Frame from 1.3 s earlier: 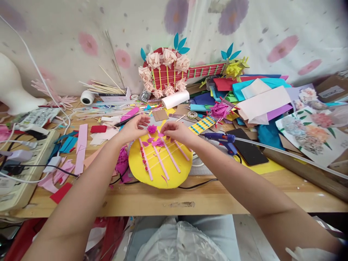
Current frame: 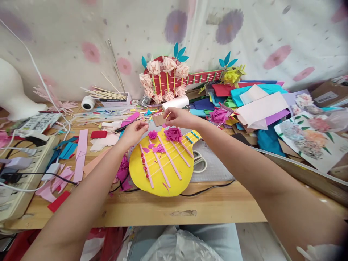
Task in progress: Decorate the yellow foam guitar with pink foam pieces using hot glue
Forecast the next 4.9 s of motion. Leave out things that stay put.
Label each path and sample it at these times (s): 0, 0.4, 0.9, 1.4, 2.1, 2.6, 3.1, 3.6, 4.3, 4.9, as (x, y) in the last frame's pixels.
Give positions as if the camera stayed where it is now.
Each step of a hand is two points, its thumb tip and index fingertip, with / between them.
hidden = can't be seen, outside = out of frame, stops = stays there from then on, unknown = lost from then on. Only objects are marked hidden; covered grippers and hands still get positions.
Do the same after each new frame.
small pink foam petal: (163, 116) (161, 124) (157, 131) (154, 134) (154, 133) (154, 134) (154, 134) hidden hidden hidden
left hand: (150, 126)/(149, 126) (158, 126)/(157, 134) (155, 140)/(157, 142) (154, 140)/(156, 141) (153, 141)/(155, 142) (154, 141)/(156, 142) (151, 136)/(153, 137) (146, 131)/(145, 132) (151, 147)/(154, 144) (153, 145)/(152, 144)
right hand: (167, 125)/(165, 119) (163, 125)/(161, 120) (160, 131)/(155, 127) (157, 132)/(152, 129) (154, 127)/(153, 130) (154, 126)/(152, 128) (158, 126)/(154, 128) (179, 133)/(179, 135) (226, 171)/(223, 175) (218, 150)/(221, 149)

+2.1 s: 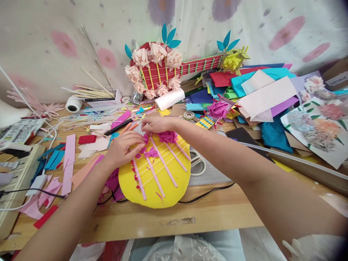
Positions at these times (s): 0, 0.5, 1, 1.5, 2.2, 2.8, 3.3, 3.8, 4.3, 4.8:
blue hot glue gun: (226, 146) (226, 146) (226, 146) (226, 146) (226, 146) (224, 143) (218, 142) (169, 138) (170, 135) (168, 137)
small pink foam petal: hidden hidden hidden (143, 152) (145, 153) (140, 147) (140, 143) (138, 146) stops
left hand: (144, 146)/(147, 147) (144, 146)/(147, 146) (140, 142)/(144, 142) (134, 136)/(133, 137) (142, 153)/(146, 148) (143, 151)/(143, 150) (143, 147)/(137, 149) (142, 149)/(136, 146) (145, 150)/(139, 148) (139, 145)/(140, 148)
right hand: (144, 129)/(144, 132) (145, 128)/(143, 130) (148, 128)/(145, 130) (171, 136)/(172, 137) (227, 178)/(224, 179) (218, 149)/(221, 147) (210, 149)/(206, 145) (164, 146)/(165, 139) stops

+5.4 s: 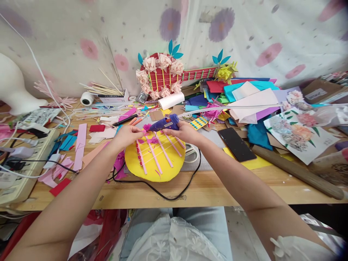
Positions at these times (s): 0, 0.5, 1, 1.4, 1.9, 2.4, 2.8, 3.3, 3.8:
blue hot glue gun: (167, 124) (166, 123) (166, 123) (165, 122) (165, 122) (168, 122) (212, 127) (214, 137) (214, 138)
right hand: (163, 131)/(165, 128) (162, 130)/(165, 128) (162, 131)/(166, 130) (161, 130)/(165, 130) (161, 129)/(164, 129) (165, 130)/(166, 128) (205, 134)/(208, 138) (208, 142)/(210, 141) (212, 156)/(222, 156)

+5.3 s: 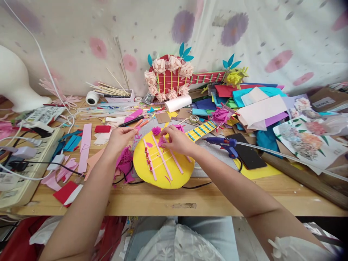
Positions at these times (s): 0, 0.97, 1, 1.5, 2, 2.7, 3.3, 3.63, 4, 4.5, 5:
small pink foam petal: (138, 129) (149, 124) (149, 124) (152, 130) (154, 130) (154, 130) (155, 131) (155, 131) (155, 131) (155, 131) hidden
left hand: (141, 130)/(140, 130) (146, 133)/(143, 127) (146, 133)/(143, 128) (151, 132)/(148, 127) (152, 132)/(148, 127) (152, 131)/(150, 126) (150, 129)/(150, 127) (149, 129)/(149, 126) (149, 129)/(149, 126) (153, 133)/(149, 126) (156, 136)/(151, 127)
right hand: (163, 144)/(161, 138) (153, 131)/(146, 126) (154, 131)/(146, 127) (156, 130)/(150, 127) (156, 130)/(149, 126) (157, 130)/(149, 127) (156, 134)/(148, 123) (155, 133)/(148, 122) (155, 133)/(149, 122) (156, 133)/(150, 121) (170, 134)/(164, 123)

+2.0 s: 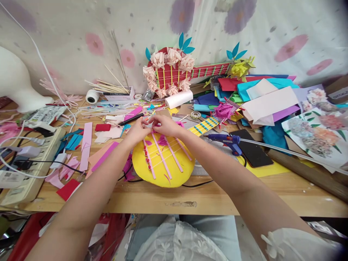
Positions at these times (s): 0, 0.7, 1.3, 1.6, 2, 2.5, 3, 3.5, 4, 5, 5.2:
left hand: (151, 130)/(147, 124) (151, 129)/(149, 124) (149, 127)/(149, 125) (148, 127)/(148, 124) (147, 127)/(148, 124) (152, 131)/(148, 124) (156, 134)/(150, 124) (155, 129)/(149, 123) (154, 124)/(151, 119) (139, 127)/(137, 124) (143, 131)/(145, 129)
right hand: (155, 128)/(148, 124) (156, 128)/(148, 125) (155, 132)/(147, 121) (154, 131)/(147, 120) (155, 131)/(148, 120) (156, 131)/(149, 119) (169, 132)/(162, 120) (178, 133)/(174, 123) (179, 133)/(175, 123) (189, 140)/(185, 139) (190, 140)/(188, 139)

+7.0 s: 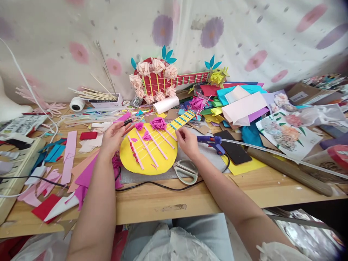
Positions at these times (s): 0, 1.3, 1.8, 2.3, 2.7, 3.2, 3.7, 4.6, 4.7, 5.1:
blue hot glue gun: (212, 141) (211, 141) (202, 129) (171, 125) (170, 121) (161, 129) (158, 129) stops
small pink foam petal: (134, 140) hidden (141, 133) (139, 132) (139, 134) (138, 136) stops
left hand: (127, 127)/(126, 124) (147, 134)/(145, 130) (141, 134)/(140, 131) (139, 130)/(136, 129) (140, 134)/(132, 128) (139, 137)/(129, 128) (138, 135)/(126, 130) stops
right hand: (176, 132)/(177, 137) (207, 148)/(212, 146) (194, 135)/(194, 134) (164, 131)/(167, 133) (162, 126)/(164, 128) (155, 136)/(160, 136) (152, 136)/(154, 132) stops

